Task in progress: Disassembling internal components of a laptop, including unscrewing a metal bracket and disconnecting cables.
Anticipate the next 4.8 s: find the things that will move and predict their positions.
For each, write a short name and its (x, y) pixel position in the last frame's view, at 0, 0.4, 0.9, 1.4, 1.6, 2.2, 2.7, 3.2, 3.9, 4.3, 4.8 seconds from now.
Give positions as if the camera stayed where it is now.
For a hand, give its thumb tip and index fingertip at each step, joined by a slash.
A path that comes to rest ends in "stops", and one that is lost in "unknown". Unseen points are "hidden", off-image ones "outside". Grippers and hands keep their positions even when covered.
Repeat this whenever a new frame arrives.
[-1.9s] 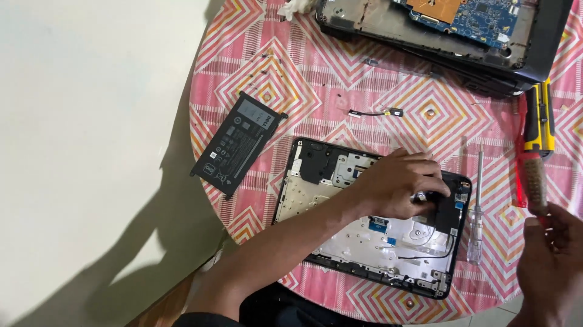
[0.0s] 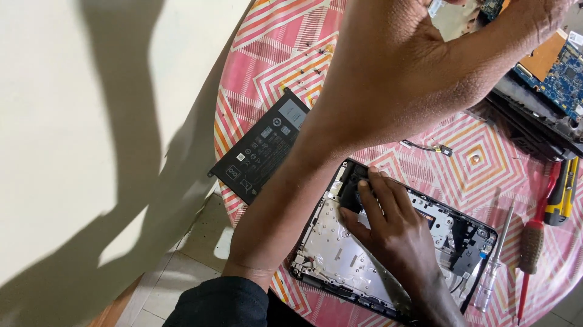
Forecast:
black wired laptop speaker: (352, 188) (352, 188) (356, 186) (465, 203) (482, 221) (375, 183) (345, 208) (365, 213) (383, 214) (389, 204) (370, 117)
black wired laptop speaker: (467, 251) (467, 251) (467, 251) (467, 251) (467, 251) (467, 251) (467, 251) (467, 251) (467, 251) (496, 241) (498, 160)
left hand: (523, 34)/(545, 7) (523, 51)/(557, 21) (505, 66)/(540, 34) (493, 132)/(539, 108) (436, 177)/(467, 184) (412, 167)/(431, 191) (394, 186)/(396, 185) (410, 185)/(406, 184) (442, 192)/(442, 193) (451, 173)/(446, 169) (410, 92)/(416, 95)
right hand: (341, 208)/(361, 185) (342, 213)/(360, 191) (363, 210)/(370, 193) (499, 223)/(480, 203) (514, 242)/(488, 225) (439, 200)/(438, 195) (431, 194)/(435, 195) (433, 196)/(432, 196) (456, 256)/(491, 256) (489, 258)/(529, 245) (487, 181)/(511, 167)

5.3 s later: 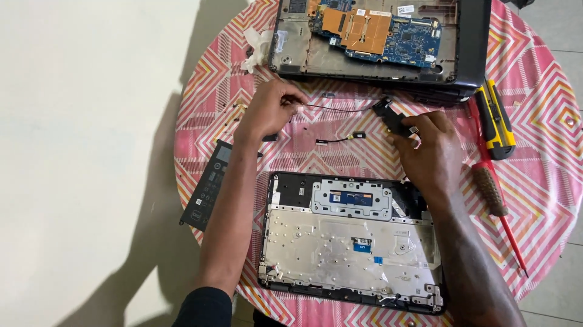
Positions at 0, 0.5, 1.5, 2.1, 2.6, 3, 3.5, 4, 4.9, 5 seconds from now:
red screwdriver with brown grip: (490, 191) (490, 191) (490, 191) (490, 191) (490, 191) (485, 188) (516, 183) (456, 198) (433, 200) (437, 195)
black wired laptop speaker: (271, 136) (265, 80) (282, 41) stops
black wired laptop speaker: (393, 118) (419, 61) (413, 39) stops
left hand: (303, 111)/(309, 104) (298, 23)/(308, 17) (159, 51)/(157, 38) (149, 140)/(153, 129) (204, 163)/(204, 157) (291, 119)/(290, 116) (347, 167)/(353, 173) (336, 178)/(355, 181) (386, 217)/(396, 216) (386, 217)/(397, 216)
right hand: (394, 138)/(405, 122) (417, 81)/(436, 72) (341, 110)/(341, 113) (361, 183)/(367, 182) (379, 211)/(382, 199) (470, 203)/(498, 181) (485, 191)/(564, 155) (433, 197)/(499, 181) (423, 230)/(468, 187) (427, 196)/(473, 182)

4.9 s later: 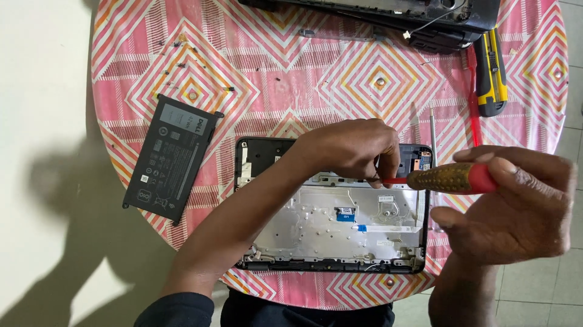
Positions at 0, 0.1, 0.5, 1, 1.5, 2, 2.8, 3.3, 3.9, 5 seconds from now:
red screwdriver with brown grip: (446, 178) (446, 169) (438, 214) (440, 183) (434, 173) (428, 162) (433, 172) (444, 161) (477, 153) outside
left hand: (377, 187)/(387, 186) (376, 188)/(388, 185) (403, 217)/(412, 213) (409, 197)/(417, 186) (403, 202)/(412, 174) (380, 203)/(389, 171) (369, 178)/(373, 182) (370, 185)/(388, 163) (360, 184)/(377, 170) (248, 78)/(242, 82)
right hand: (440, 219)/(505, 170) (441, 174)/(502, 159) (466, 225)/(437, 230) (496, 206)/(471, 182) (432, 206)/(476, 182) (393, 180)/(442, 127) (384, 189)/(396, 152) (397, 190)/(404, 158) (425, 176)/(432, 145) outside

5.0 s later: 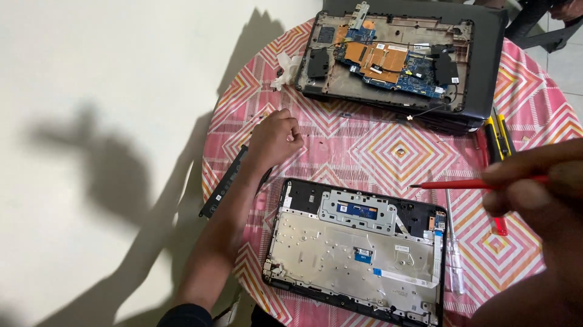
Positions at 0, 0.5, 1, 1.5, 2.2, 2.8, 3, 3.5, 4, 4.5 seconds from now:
red screwdriver with brown grip: (496, 183) (359, 180) (357, 185) (360, 202) (369, 202) (361, 207) (368, 203) (352, 205) (358, 199) (348, 194)
left hand: (300, 138)/(295, 140) (292, 137)/(292, 142) (352, 218)/(355, 217) (352, 224)/(360, 218) (355, 226)/(359, 220) (356, 225)/(354, 223) (353, 224)/(362, 221) (351, 223)/(348, 223) (348, 222)/(359, 215) (355, 226)/(346, 203)
right hand: (527, 177)/(507, 177) (363, 198)/(361, 191) (361, 200)/(348, 183) (364, 219)/(340, 200) (369, 209)/(362, 201) (348, 220)/(363, 205) (380, 218)/(355, 208) (352, 223)/(355, 198) (388, 210)/(323, 200) (342, 199)/(346, 184)

